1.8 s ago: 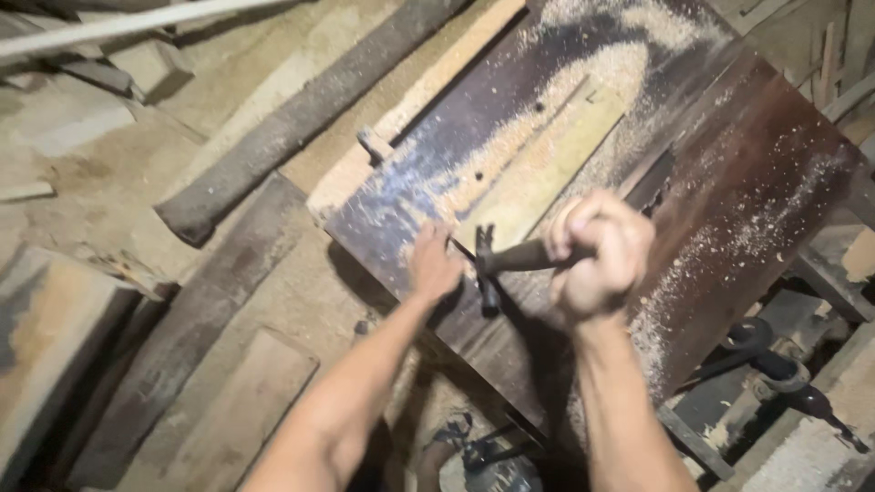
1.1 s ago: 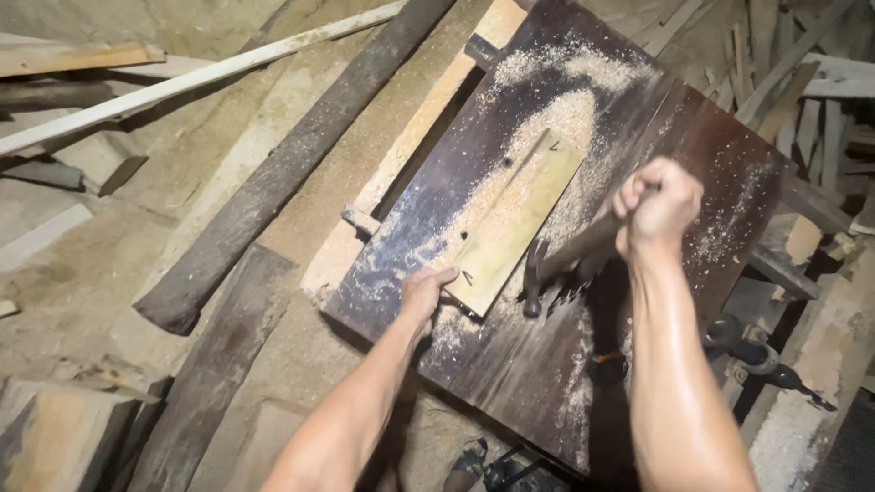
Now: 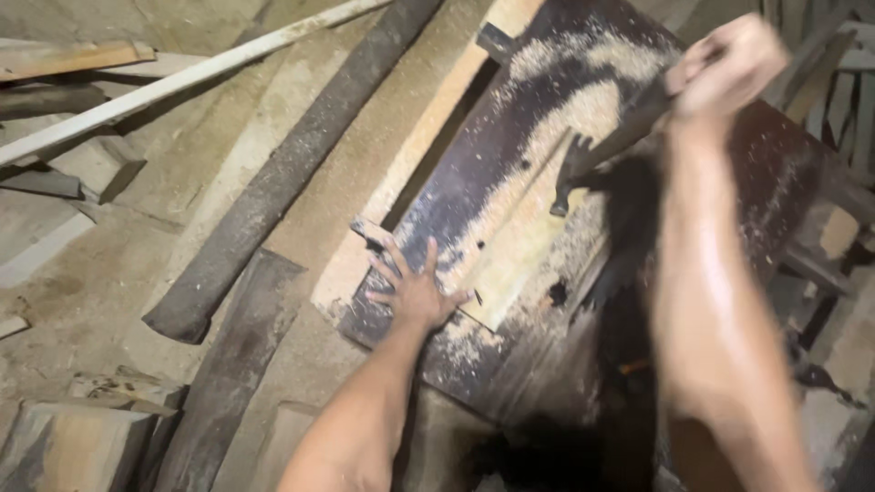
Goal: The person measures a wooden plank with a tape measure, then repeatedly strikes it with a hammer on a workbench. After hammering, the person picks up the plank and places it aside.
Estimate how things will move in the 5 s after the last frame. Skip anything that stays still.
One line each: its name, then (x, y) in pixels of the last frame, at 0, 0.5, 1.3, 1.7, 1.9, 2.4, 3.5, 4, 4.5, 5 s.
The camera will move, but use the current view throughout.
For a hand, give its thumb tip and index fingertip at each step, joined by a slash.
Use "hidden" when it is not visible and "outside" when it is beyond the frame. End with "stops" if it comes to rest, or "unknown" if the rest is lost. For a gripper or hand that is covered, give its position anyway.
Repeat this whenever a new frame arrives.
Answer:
claw hammer with wooden handle: (618, 139) (618, 147) (600, 159) (605, 160) (598, 164) (601, 157) (601, 161) (634, 357) (613, 330) (574, 321)
short pale wooden plank with nails: (526, 239) (526, 239) (526, 239) (526, 239) (526, 239) (526, 239) (526, 239) (532, 283) (509, 302) (479, 320)
left hand: (474, 297)/(430, 238) (469, 298)/(430, 242) (470, 295)/(433, 241) (470, 295)/(434, 241) (470, 293)/(434, 242) (470, 296)/(433, 244) (471, 295)/(438, 242) (465, 309)/(448, 263) (441, 296)/(437, 293) (468, 324)/(455, 294)
right hand: (756, 26)/(729, 52) (770, 51)/(703, 64) (689, 57)/(660, 73) (690, 56)/(662, 85) (684, 56)/(653, 90) (665, 85)/(639, 112) (660, 87)/(644, 115) (718, 378)/(684, 384) (795, 197)/(781, 233) (677, 316)/(661, 327)

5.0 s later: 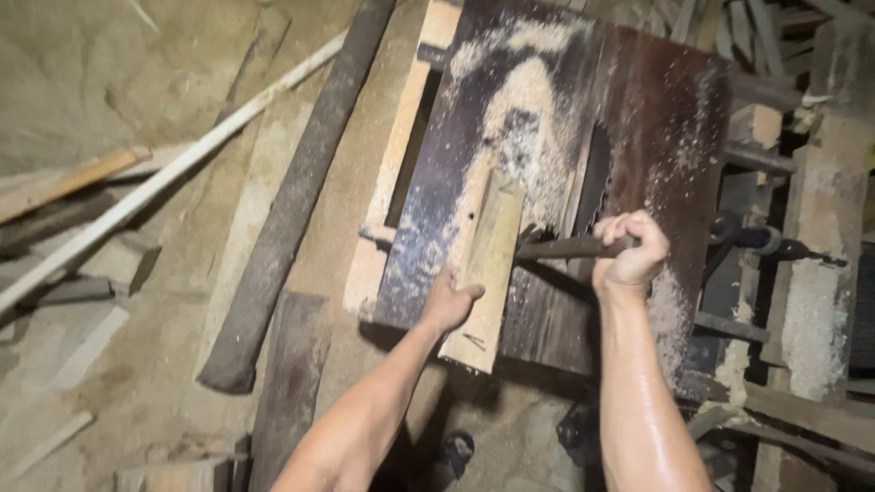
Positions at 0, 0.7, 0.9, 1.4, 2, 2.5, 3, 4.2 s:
claw hammer with wooden handle: (563, 249) (545, 328) (549, 316) (559, 306) (458, 240) (428, 251) (433, 238) (438, 238)
short pale wooden plank with nails: (487, 273) (497, 287) (499, 303) (418, 294) (405, 288) (404, 290) (402, 289) (342, 283)
left hand: (481, 291)/(463, 271) (506, 332)/(487, 263) (500, 357)/(488, 285) (457, 333)/(407, 281) (455, 326)/(404, 281) (453, 331)/(404, 281) (449, 330)/(401, 279) (358, 308)/(370, 247)
right hand: (640, 215)/(631, 227) (541, 376)/(543, 356) (537, 357)/(550, 350) (536, 338)/(543, 336) (455, 268)/(459, 275) (428, 263)/(438, 259) (437, 259)/(448, 258) (444, 298)/(441, 265)

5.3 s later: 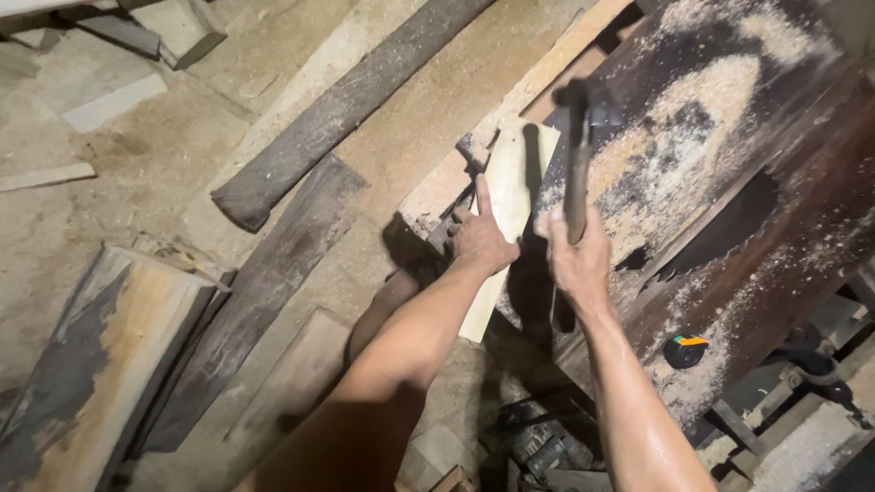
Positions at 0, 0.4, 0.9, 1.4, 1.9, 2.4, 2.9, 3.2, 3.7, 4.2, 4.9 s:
claw hammer with wooden handle: (576, 184) (564, 169) (562, 159) (618, 261) (629, 351) (744, 412) (744, 412) (744, 412) (690, 356) (645, 340) (667, 397)
short pale wooden plank with nails: (506, 219) (510, 216) (512, 215) (500, 227) (623, 236) (629, 222) (604, 211) (593, 209) (586, 206) (595, 190) (595, 190)
left hand: (518, 248)/(473, 172) (522, 237)/(474, 170) (506, 252)/(474, 169) (499, 213)/(464, 194) (565, 248)/(587, 230) (581, 214)/(591, 202) (557, 230)/(549, 208) (529, 255)/(534, 191) (509, 241)/(560, 217) (496, 289)/(546, 232) (502, 279)/(555, 235)
right hand: (556, 220)/(562, 225) (545, 195)/(550, 200) (540, 196)/(541, 202) (570, 270)/(570, 272) (578, 343)/(591, 346) (579, 304)/(632, 276) (512, 283)/(581, 277) (537, 333)/(580, 339) (585, 334)/(594, 298) (576, 300)/(586, 297) (598, 332)/(594, 339)

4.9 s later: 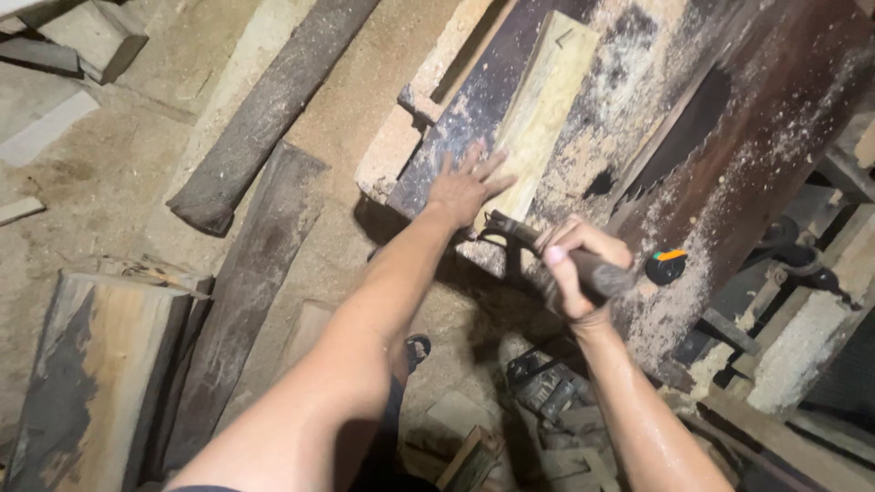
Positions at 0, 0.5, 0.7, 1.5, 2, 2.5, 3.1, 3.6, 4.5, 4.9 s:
claw hammer with wooden handle: (550, 250) (515, 168) (496, 95) (540, 156) (471, 167) (472, 204) (485, 249) (423, 176) (479, 242) (599, 202)
short pale wooden plank with nails: (537, 123) (537, 123) (537, 123) (537, 123) (537, 123) (537, 123) (554, 175) (555, 170) (562, 174) (560, 182)
left hand: (471, 229)/(516, 174) (478, 208)/(520, 177) (478, 206)/(497, 161) (471, 222)/(463, 180) (498, 231)/(471, 185) (507, 243)/(469, 182) (484, 248)/(494, 177) (487, 229)/(483, 193) (484, 220)/(478, 178) (489, 247)/(471, 182)
right hand: (554, 250)/(555, 259) (479, 245)/(497, 243) (466, 189)/(488, 187) (486, 184)/(507, 188) (430, 194)/(418, 187) (458, 167)/(498, 178) (508, 345)/(498, 329) (441, 214)/(453, 214) (441, 264)/(449, 250) (603, 150)/(611, 172)

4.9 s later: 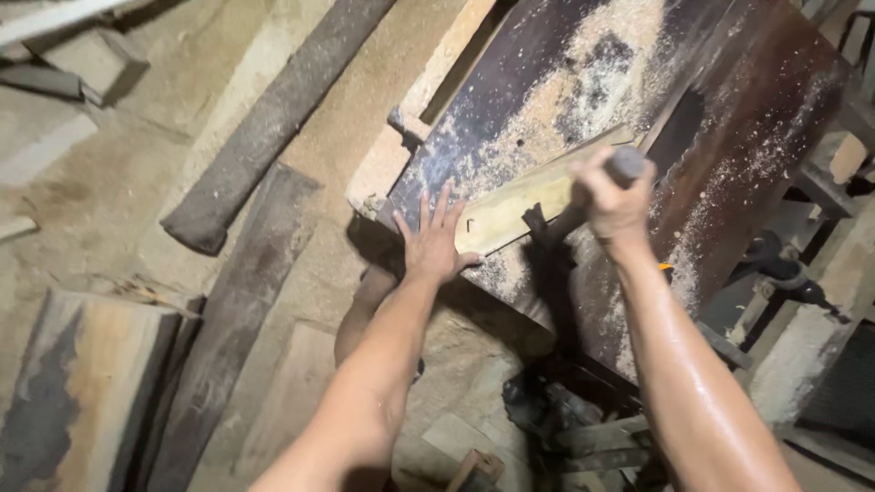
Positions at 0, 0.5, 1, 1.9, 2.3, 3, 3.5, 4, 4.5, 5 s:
claw hammer with wooden handle: (574, 212) (634, 260) (572, 303) (586, 335) stops
short pale wooden plank with nails: (540, 195) (520, 202) (556, 179) (569, 150) (575, 136) (575, 136) (575, 136) (573, 138) (565, 144) (556, 177)
black and orange tape measure with yellow tape: (666, 272) (666, 272) (666, 272) (666, 272) (666, 272) (591, 261) (606, 274) (633, 282) (568, 308) (610, 318)
left hand: (478, 263)/(460, 199) (474, 311)/(458, 235) (485, 276)/(500, 206) (482, 249)/(517, 187) (495, 226)/(534, 174) (580, 240)/(569, 233) (551, 193)/(532, 196) (548, 214)/(548, 131) (545, 223)/(539, 141) (537, 256)/(530, 181)
right hand: (582, 165)/(591, 186) (732, 251)/(715, 263) (638, 369)/(629, 359) (536, 235)/(528, 232) (631, 269)/(681, 267) (576, 263)/(599, 240) (583, 263)/(580, 254) (613, 282)/(604, 279) (553, 317)/(550, 310) (596, 324)/(586, 321)

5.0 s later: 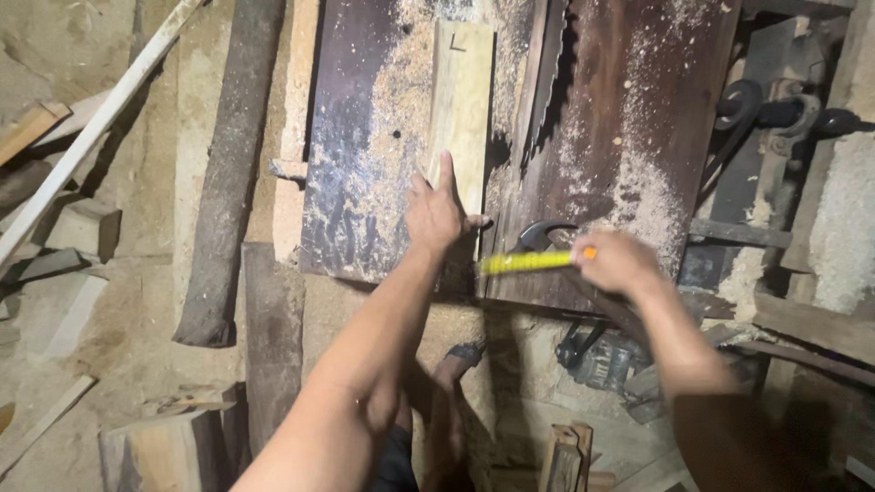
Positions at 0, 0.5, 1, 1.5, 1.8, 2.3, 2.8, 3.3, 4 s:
short pale wooden plank with nails: (458, 139) (466, 125) (468, 112) (469, 114) (470, 108) stops
black and orange tape measure with yellow tape: (591, 254) (608, 185) (591, 171) (593, 169) (592, 170) (586, 170) (585, 176) (589, 177) (589, 185)
left hand: (484, 224)/(441, 154) (488, 190)/(435, 117) (475, 167)/(442, 110) (475, 166)/(443, 108) (492, 195)/(436, 117) (482, 194)/(441, 113) (485, 197)/(442, 113) (483, 193)/(442, 112) (551, 86)/(542, 78)
right hand: (583, 265)/(573, 265) (593, 182)/(590, 181) (573, 173)/(572, 179) (575, 174)/(573, 175) (572, 175)/(569, 177) (569, 170)/(563, 174) (569, 181)/(560, 186) (571, 182)/(564, 188) (576, 191)/(566, 192)

